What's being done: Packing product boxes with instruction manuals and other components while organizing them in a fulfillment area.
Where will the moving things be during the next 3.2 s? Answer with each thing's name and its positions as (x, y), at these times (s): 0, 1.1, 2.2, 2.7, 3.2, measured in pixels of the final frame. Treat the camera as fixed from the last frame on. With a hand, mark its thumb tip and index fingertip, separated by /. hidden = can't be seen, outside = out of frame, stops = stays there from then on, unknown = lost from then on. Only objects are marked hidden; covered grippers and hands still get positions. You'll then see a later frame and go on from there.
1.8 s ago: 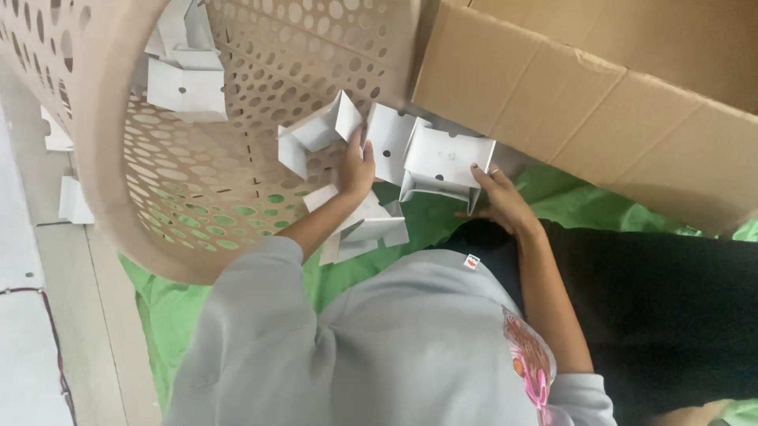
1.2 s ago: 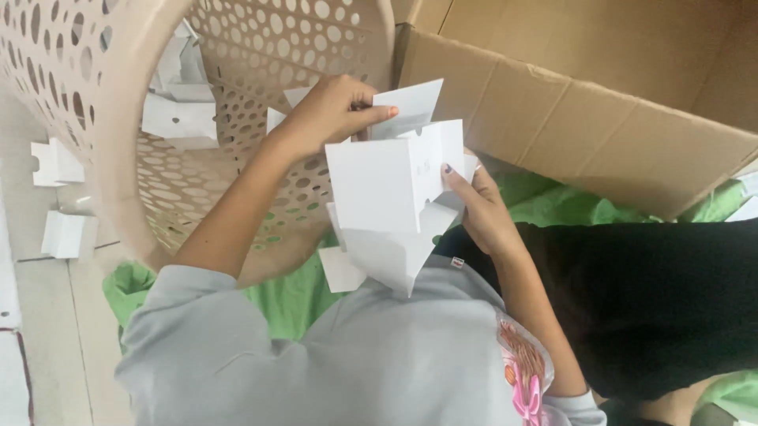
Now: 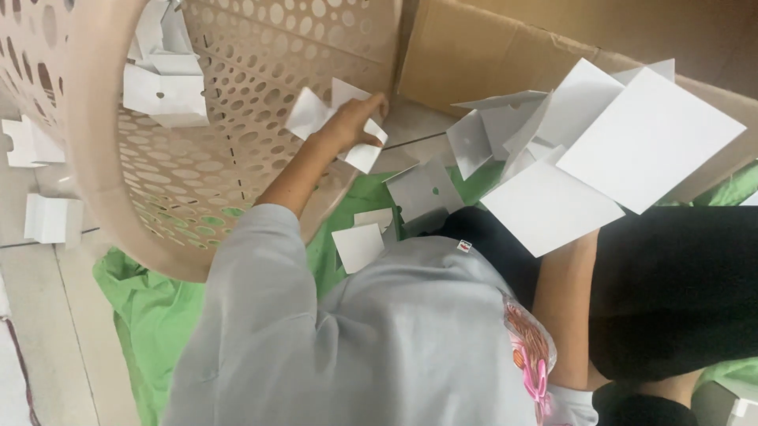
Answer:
bunch of white cardboard inserts: (586, 154) (757, 245) outside outside hidden
white folded cardboard insert: (338, 122) (440, 153) outside hidden hidden
left hand: (380, 145)/(382, 112) (439, 131)/(446, 118) outside outside (537, 75)/(547, 65)
right hand: (570, 171)/(558, 150) outside/(750, 228) outside outside outside

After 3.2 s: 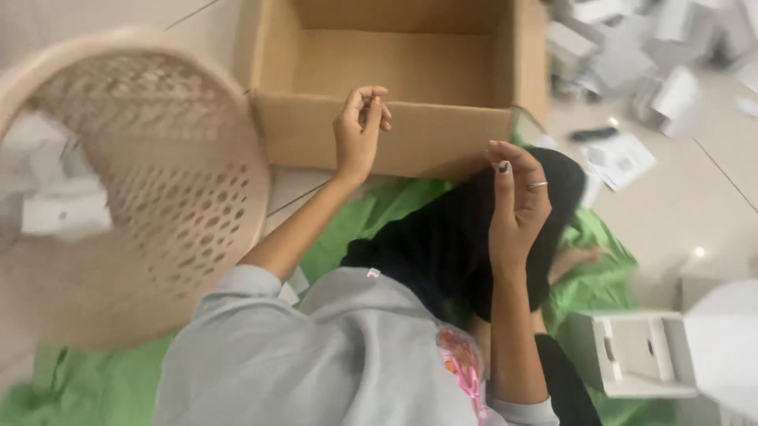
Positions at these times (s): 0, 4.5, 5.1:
beige perforated plastic basket: (128, 195) (238, 7) (229, 38)
large brown cardboard carton: (391, 83) (472, 87) (534, 76)
left hand: (379, 100)/(385, 94) outside (546, 95)/(552, 67)
right hand: (511, 168)/(511, 149) (440, 129)/(463, 119) (524, 120)/(540, 104)

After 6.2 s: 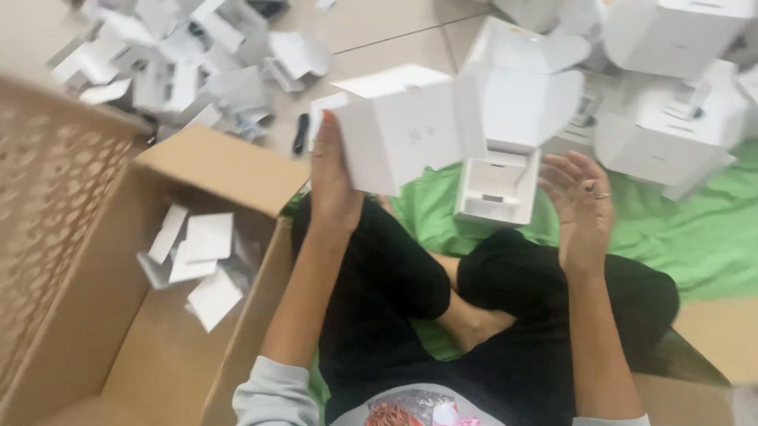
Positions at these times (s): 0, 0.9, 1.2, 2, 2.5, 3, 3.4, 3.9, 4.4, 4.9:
white folded cardboard insert: (403, 130) (556, 133) (574, 153) (526, 157) (529, 162) (515, 155) (511, 154) (506, 153) stops
left hand: (324, 119)/(355, 112) (468, 157)/(473, 145) (494, 206)/(475, 144) (454, 169)/(447, 173) (476, 188)/(466, 157) (468, 189)/(458, 162) (471, 190)/(460, 162) (474, 203)/(462, 197) (471, 186)/(465, 173) (472, 189)/(462, 170)
right hand: (586, 183)/(574, 157) (548, 191)/(558, 178) (567, 201)/(570, 191) (514, 204)/(553, 184) (531, 200)/(551, 183) (522, 196)/(539, 176) (521, 197)/(530, 177) (508, 197)/(511, 188) (528, 179)/(541, 162) (548, 122)/(556, 114)

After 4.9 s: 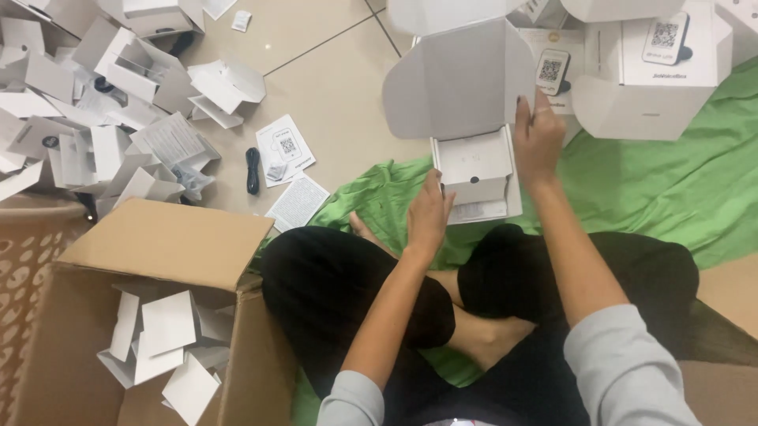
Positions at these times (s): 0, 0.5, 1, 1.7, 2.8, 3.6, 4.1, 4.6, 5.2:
white product box with QR code: (476, 169) (485, 169) (474, 172) (495, 171) (491, 201) (487, 189) (547, 202) hidden hidden
left hand: (453, 192)/(437, 173) (437, 177)/(422, 158) (427, 188)/(424, 176) (428, 190)/(427, 164) (458, 228)/(466, 194) (374, 170)/(397, 164) (319, 181)/(330, 167) (364, 177)/(376, 167) (454, 183)/(458, 178)
right hand: (521, 100)/(527, 88) (515, 171)/(512, 170) (497, 170)/(498, 169) (511, 169)/(512, 163) (485, 196)/(501, 163) (534, 167)/(509, 164) (566, 152)/(553, 156) (504, 77)/(489, 57) (470, 181)/(464, 170)

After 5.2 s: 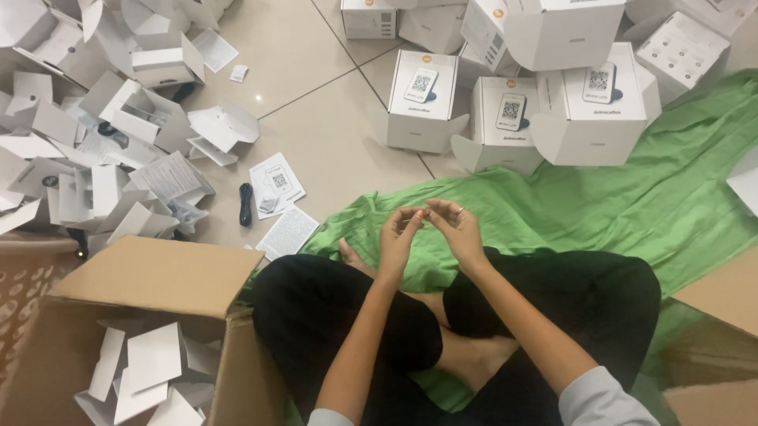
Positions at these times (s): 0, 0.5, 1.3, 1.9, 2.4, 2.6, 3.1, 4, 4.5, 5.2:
beige perforated plastic basket: (26, 284) (26, 284) (26, 284) (26, 284) (26, 284) (26, 284) outside outside outside outside
large brown cardboard carton: (142, 349) (142, 349) (142, 349) (142, 349) outside outside outside outside outside outside
left hand: (419, 215)/(422, 211) (415, 210)/(418, 211) (416, 216)/(414, 211) (412, 216)/(381, 198) (228, 256)/(203, 252) (217, 277)/(196, 284) unknown
right hand: (433, 213)/(428, 203) (502, 187)/(503, 179) (421, 247)/(419, 220) (419, 241)/(416, 213) (405, 243)/(411, 211) (404, 242)/(410, 209) (405, 242)/(410, 209) (406, 243)/(412, 210) stops

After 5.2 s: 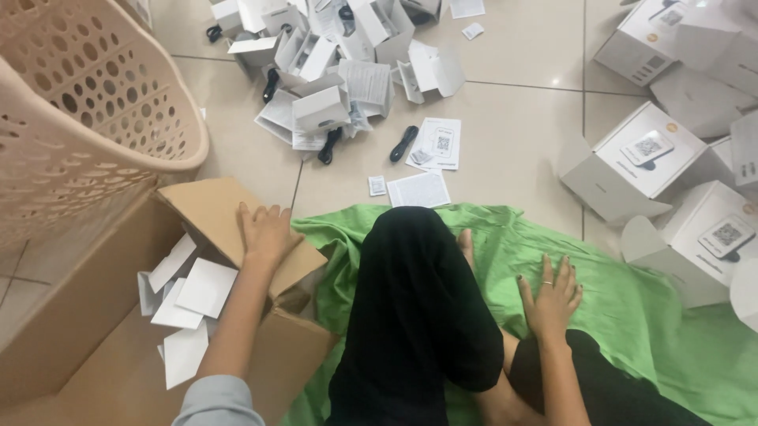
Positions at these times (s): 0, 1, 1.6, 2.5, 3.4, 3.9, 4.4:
large brown cardboard carton: (160, 325) (187, 288) (188, 265) (189, 252) (217, 238) stops
left hand: (303, 237)/(285, 216) (305, 305)/(289, 273) (294, 230)/(286, 212) (285, 207)/(250, 220) (278, 191)/(249, 206) (286, 202)/(273, 210) (284, 197)/(276, 205)

